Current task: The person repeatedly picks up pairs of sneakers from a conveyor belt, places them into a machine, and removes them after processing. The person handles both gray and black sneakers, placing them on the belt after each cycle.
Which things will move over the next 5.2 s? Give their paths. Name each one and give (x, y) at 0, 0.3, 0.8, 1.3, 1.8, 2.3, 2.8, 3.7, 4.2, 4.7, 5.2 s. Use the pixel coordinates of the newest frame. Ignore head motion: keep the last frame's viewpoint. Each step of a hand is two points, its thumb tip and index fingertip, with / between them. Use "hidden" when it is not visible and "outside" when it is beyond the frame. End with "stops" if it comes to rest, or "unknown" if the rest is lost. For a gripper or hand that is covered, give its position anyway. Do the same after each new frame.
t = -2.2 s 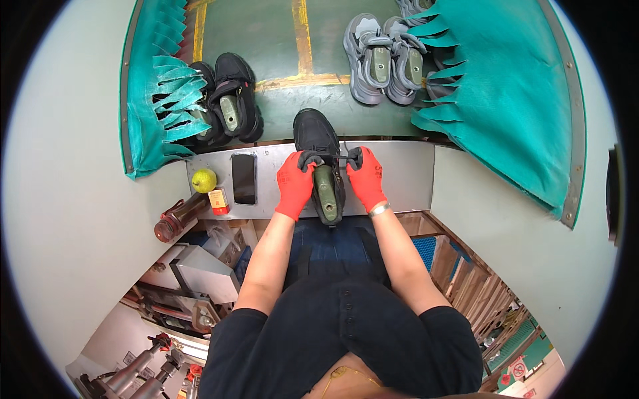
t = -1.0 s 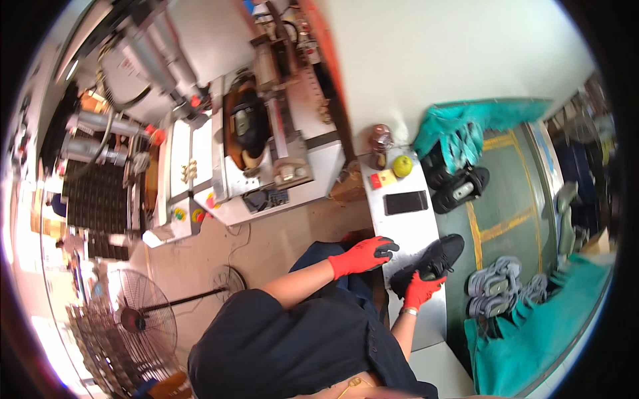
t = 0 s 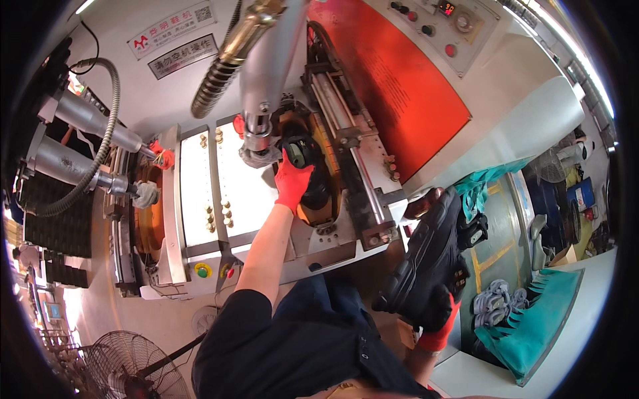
black sneaker with green last: (427, 264) (390, 209) (308, 168) (300, 157) (301, 164) stops
black sneaker with green last: (304, 165) (306, 220) (229, 308) (225, 325) (203, 305) (332, 311) (450, 335) (436, 352) (429, 360) (426, 359) (457, 343)
black sneaker with green last: (474, 231) (474, 231) (474, 231) (474, 231) (474, 231) (474, 231) (474, 231) (475, 238) (476, 238) (473, 245) (473, 245)
black sneaker with green last: (462, 215) (462, 215) (462, 215) (462, 215) (462, 215) (462, 215) (462, 215) (462, 215) (462, 215) (468, 219) (478, 238)
left hand: (311, 165)/(285, 146) (281, 235)/(282, 211) (224, 348)/(205, 332) (218, 352)/(197, 340) (192, 343)/(176, 322) (288, 344)/(274, 299) (440, 348)/(451, 323) (461, 259)/(461, 234) (462, 260)/(461, 238) (458, 239)/(461, 214) (473, 245)/(471, 214)
right hand: (438, 292)/(449, 273) (411, 225)/(419, 185) (302, 153)/(312, 132) (294, 181)/(306, 156) (261, 282)/(260, 260) (367, 320)/(376, 289) (456, 340)/(457, 336) (434, 358)/(443, 368) (430, 364)/(441, 371) (432, 362)/(440, 370) (454, 330)/(470, 335)

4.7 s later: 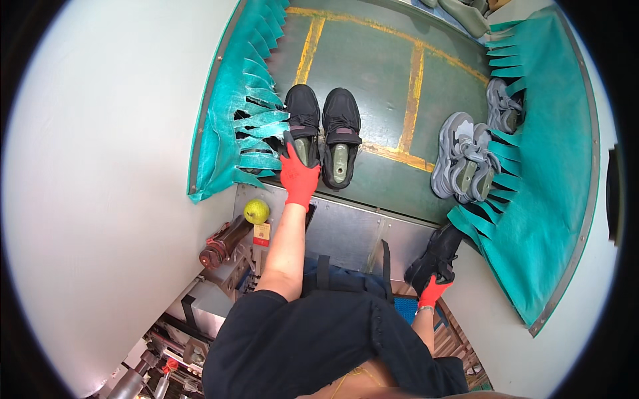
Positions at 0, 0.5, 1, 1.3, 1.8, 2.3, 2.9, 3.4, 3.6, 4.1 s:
black sneaker with green last: (303, 128) (310, 196) (363, 271) (371, 247) (376, 252) (373, 252) (321, 361) outside outside (202, 369)
left hand: (318, 165)/(286, 141) (308, 227)/(265, 192) (368, 305)/(334, 285) (377, 283)/(366, 260) (378, 255)/(374, 245) (384, 281)/(372, 256) (334, 356)/(304, 342) outside outside (195, 367)/(186, 367)
right hand: (435, 273)/(452, 270) (415, 261)/(444, 250) (377, 261)/(382, 254) (384, 253)/(385, 252) (365, 272)/(370, 269) (382, 311)/(388, 300) (353, 329)/(339, 324) outside/(251, 394) outside/(241, 395) (245, 396)/(238, 387)

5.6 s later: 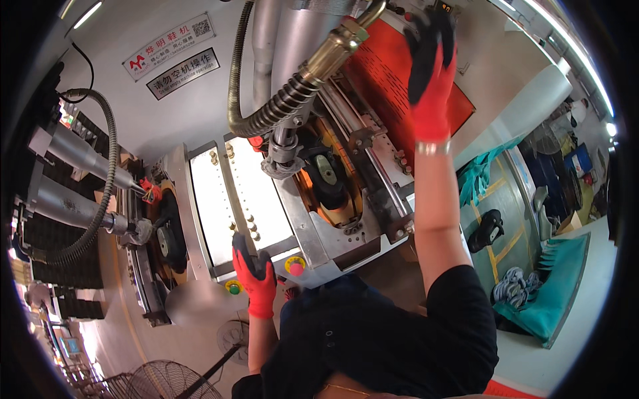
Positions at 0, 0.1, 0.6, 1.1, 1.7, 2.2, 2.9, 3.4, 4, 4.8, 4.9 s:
black sneaker with green last: (324, 175) (324, 175) (324, 175) (324, 175) (324, 175) (324, 175) (324, 175) (322, 165) (359, 219) (493, 294) (495, 294)
left hand: (266, 259)/(241, 238) (277, 251)/(254, 227) (291, 272)/(268, 260) (94, 288)/(85, 277) (31, 197)/(32, 188) (23, 211)/(22, 199) (280, 305)/(282, 294) (321, 305)/(321, 296) (338, 280)/(336, 260) (474, 293)/(476, 283) (478, 293)/(478, 284)
right hand: (437, 37)/(437, 13) outside (385, 2)/outside (375, 116)/(361, 100) (389, 277)/(388, 262) (325, 277)/(320, 261) (307, 286)/(299, 275) (322, 197)/(341, 165) (383, 212)/(381, 185) (470, 337)/(495, 319) (474, 335)/(495, 318)

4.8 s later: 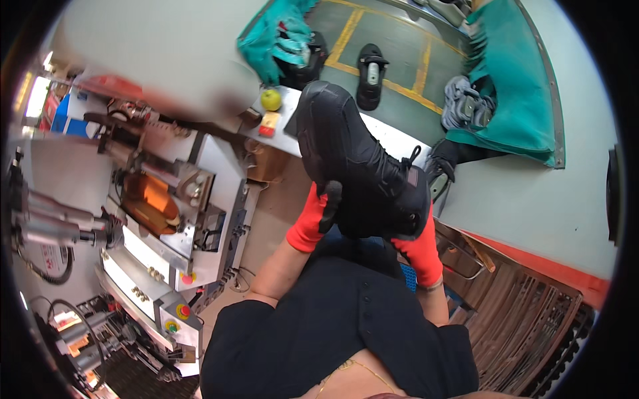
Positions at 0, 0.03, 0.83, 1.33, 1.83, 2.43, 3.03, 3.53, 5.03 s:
black sneaker with green last: (361, 165) (374, 158) (405, 111) (391, 92) (349, 112) (410, 127) (422, 73) (429, 79) (429, 79)
black sneaker with green last: (370, 77) (370, 77) (370, 77) (370, 77) (370, 77) (370, 77) (370, 76) (367, 70) (365, 121)
left hand: (326, 185)/(338, 162) (339, 179)/(347, 158) (380, 124)/(378, 116) (366, 90)/(376, 83) (324, 99)/(348, 107) (389, 116)/(388, 107) (360, 103)/(367, 87) (360, 92)/(364, 79) (366, 125)/(363, 118)
right hand: (383, 238)/(414, 185) (392, 229)/(419, 180) (409, 164)/(440, 137) (444, 72)/(447, 52) (406, 99)/(401, 89) (413, 150)/(428, 147) (436, 95)/(443, 79) (426, 158)/(442, 149) (374, 131)/(382, 132)

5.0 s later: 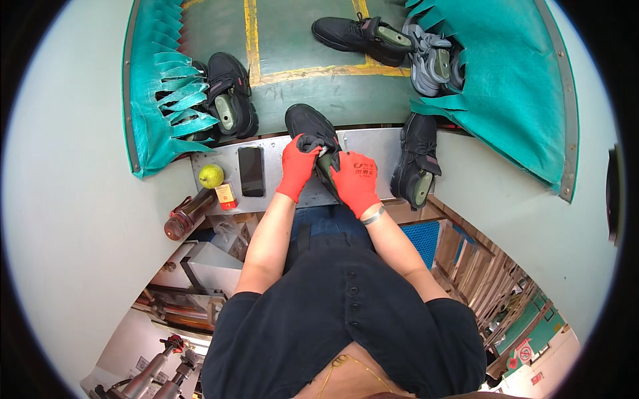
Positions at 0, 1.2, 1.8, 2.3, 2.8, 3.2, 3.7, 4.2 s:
black sneaker with green last: (316, 145) (326, 191) (206, 367) (190, 318) (188, 328) (186, 318) stops
left hand: (319, 150)/(312, 140) (303, 270)/(299, 259) (276, 349)/(266, 339) (287, 351)/(279, 344) (280, 356)/(273, 348) (277, 359)/(268, 352) (283, 357)/(277, 348) (288, 359)/(280, 352)
right hand: (332, 165)/(341, 162) (343, 181)/(341, 147) (214, 363)/(183, 348) (184, 312)/(165, 308) (211, 319)/(204, 320) (211, 310)/(207, 309) (207, 310)/(204, 310) (206, 310)/(204, 305)

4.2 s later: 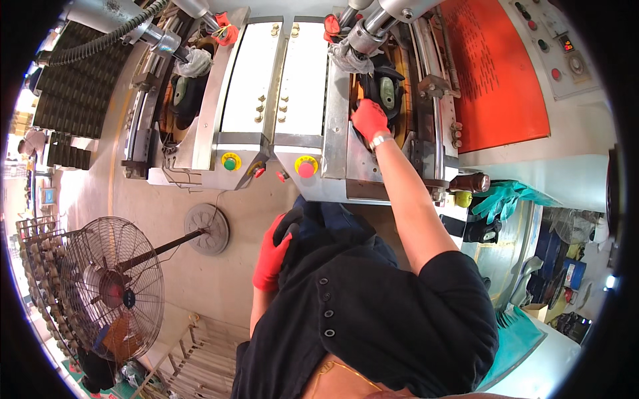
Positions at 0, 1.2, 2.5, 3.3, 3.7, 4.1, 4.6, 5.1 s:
black sneaker with green last: (187, 90) (187, 90) (163, 208) (439, 325) (487, 310) (493, 305) (477, 305) (474, 311)
left hand: (296, 231)/(300, 214) (307, 179)/(309, 170) (161, 238)/(127, 198) (432, 308)/(442, 288) (483, 293)/(481, 291) (484, 283)/(479, 285) (454, 296)/(452, 291) (473, 250)/(486, 232)
right hand: (356, 111)/(358, 110) (373, 177)/(369, 165) (221, 218)/(226, 185) (426, 330)/(433, 313) (476, 314)/(479, 305) (481, 313)/(481, 305) (461, 313)/(467, 314) (451, 322)/(459, 329)

